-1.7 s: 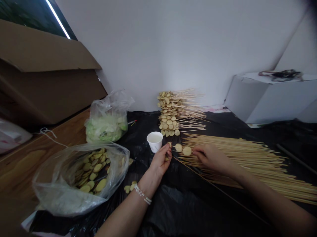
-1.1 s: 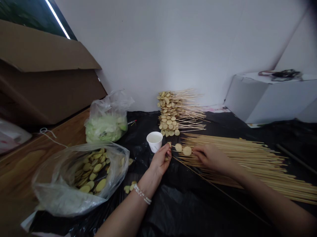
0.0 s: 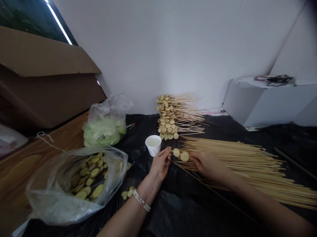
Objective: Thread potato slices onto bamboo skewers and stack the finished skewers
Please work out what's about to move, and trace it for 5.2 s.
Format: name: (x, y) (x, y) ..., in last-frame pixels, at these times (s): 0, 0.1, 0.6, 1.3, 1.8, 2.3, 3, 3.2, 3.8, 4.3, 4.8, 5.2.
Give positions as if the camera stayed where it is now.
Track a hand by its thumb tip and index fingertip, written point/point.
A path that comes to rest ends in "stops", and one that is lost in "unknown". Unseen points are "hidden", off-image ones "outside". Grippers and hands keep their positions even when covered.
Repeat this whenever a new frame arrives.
bamboo skewer with potato slices: (184, 156) (184, 156) (183, 155) (182, 157) (182, 155) (190, 139) (232, 116) (245, 112) (178, 116) (172, 120) hidden hidden
small potato slice: (169, 150) (168, 150) (169, 149) (169, 150) (168, 149) (176, 134) (224, 101) (241, 97) (168, 113) hidden hidden hidden
right hand: (192, 158)/(192, 165) (192, 158)/(192, 166) (191, 157)/(192, 165) (190, 158)/(189, 165) (189, 157)/(189, 163) (200, 142)/(198, 144) (234, 122)/(233, 121) (244, 120)/(243, 118) (182, 118)/(181, 118) (179, 121)/(175, 121) (187, 148)/(184, 152) (179, 152)/(178, 156)

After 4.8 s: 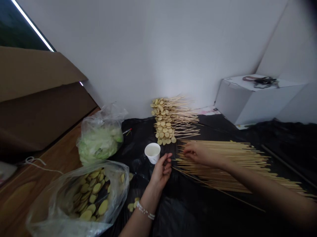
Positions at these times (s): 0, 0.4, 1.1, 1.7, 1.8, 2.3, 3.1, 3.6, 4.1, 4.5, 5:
bamboo skewer: hidden hidden hidden hidden hidden hidden hidden (213, 141) (211, 141) (219, 139) (225, 143)
left hand: (167, 154)/(171, 155) (165, 154)/(171, 153) (166, 155)/(174, 153) (166, 155)/(171, 151) (168, 155)/(172, 151) (141, 143)/(145, 137) (175, 198)/(179, 199) (204, 212)/(209, 208) (201, 210)/(208, 206) (199, 210)/(206, 207) (200, 212)/(209, 213)
right hand: (186, 154)/(184, 158) (179, 158)/(178, 161) (187, 159)/(184, 161) (195, 179)/(196, 183) (197, 181)/(197, 185) (203, 182)/(201, 187) (216, 165)/(209, 164) (211, 142)/(211, 146) (210, 141)/(209, 143) (211, 140)/(205, 140) (212, 145)/(209, 147)

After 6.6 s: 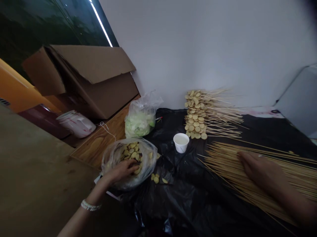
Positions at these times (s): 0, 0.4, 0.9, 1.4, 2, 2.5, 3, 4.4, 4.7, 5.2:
handful of potato slices: (134, 168) (135, 168) (137, 168) (138, 164) (139, 164) (134, 161) (132, 160) (196, 156) (199, 161) (212, 184)
round potato slice: hidden hidden hidden hidden hidden hidden hidden (201, 154) (204, 159) (217, 185)
left hand: (138, 171)/(138, 164) (139, 174)/(140, 162) (141, 172)/(142, 161) (142, 166)/(143, 158) (145, 167)/(145, 163) (140, 161)/(139, 160) (133, 148)/(133, 151) (194, 145)/(204, 147) (198, 149)/(207, 152) (217, 169)/(231, 185)
right hand: (241, 159)/(240, 155) (241, 159)/(239, 157) (240, 159)/(238, 157) (241, 158)/(238, 157) (240, 158)/(237, 157) (241, 158)/(238, 156) (240, 158)/(237, 156) (248, 155)/(245, 152) (252, 171)/(254, 172) (264, 202)/(265, 205)

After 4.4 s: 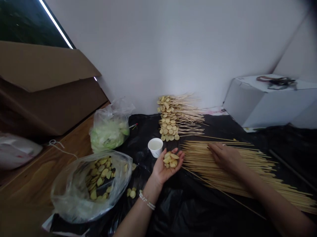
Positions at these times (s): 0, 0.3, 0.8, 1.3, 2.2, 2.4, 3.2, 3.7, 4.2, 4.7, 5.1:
bamboo skewer: (219, 190) (219, 190) (219, 190) (213, 185) (255, 185) (252, 176) (202, 153) (193, 160) (194, 158) (194, 166) (198, 155)
handful of potato slices: (171, 160) (174, 164) (186, 184) (186, 193) (187, 199) (187, 198) (174, 165) (173, 168) (172, 169) (170, 173) (169, 171)
round potato slice: (174, 157) (178, 161) (189, 183) (190, 193) (193, 200) (192, 199) (178, 161) (179, 168) (177, 157) (179, 157) (172, 152)
left hand: (168, 150)/(176, 149) (172, 153)/(180, 153) (188, 168)/(200, 180) (195, 180)/(206, 187) (199, 189)/(209, 197) (198, 188)/(208, 196) (171, 153)/(179, 150) (172, 153)/(182, 151) (174, 155)/(179, 156) (176, 157)/(177, 160) (173, 156)/(173, 153)
right hand: (210, 150)/(208, 147) (213, 163)/(215, 163) (224, 186)/(225, 189) (221, 184)/(223, 183) (239, 178)/(227, 175) (240, 174)/(232, 173) (184, 154)/(183, 150) (181, 166)/(182, 164) (188, 156)/(186, 157) (187, 163)/(181, 158) (191, 154)/(189, 152)

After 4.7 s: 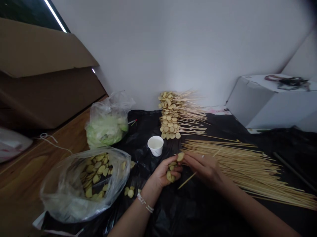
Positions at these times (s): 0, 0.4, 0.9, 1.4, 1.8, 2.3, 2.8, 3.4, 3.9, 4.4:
bamboo skewer: (200, 169) (203, 156) (203, 157) (204, 159) (205, 159) stops
round potato slice: (180, 157) (173, 151) (171, 149) (171, 149) (171, 149) (172, 150) (173, 150) stops
left hand: (177, 156)/(178, 160) (175, 155)/(174, 152) (171, 151)/(171, 151) (172, 152)/(171, 151) (173, 151)/(172, 151) (173, 151)/(173, 152) (175, 152)/(175, 154) (178, 153)/(178, 154) (174, 150)/(174, 153) (175, 151)/(176, 155)
right hand: (189, 163)/(183, 158) (193, 154)/(191, 151) (197, 158)/(186, 151) (197, 161)/(186, 154) (198, 160)/(187, 154) (198, 161)/(187, 154) (198, 161)/(188, 157) (195, 161)/(190, 162) (191, 158)/(189, 160) (195, 161)/(191, 163)

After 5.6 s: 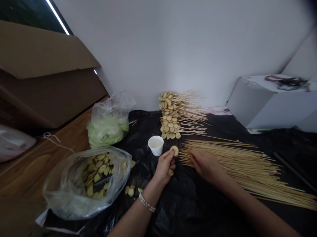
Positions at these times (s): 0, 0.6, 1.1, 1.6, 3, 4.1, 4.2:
right hand: (191, 157)/(191, 160) (197, 162)/(191, 165) (193, 161)/(190, 163) (197, 162)/(191, 162) (191, 160)/(188, 163) stops

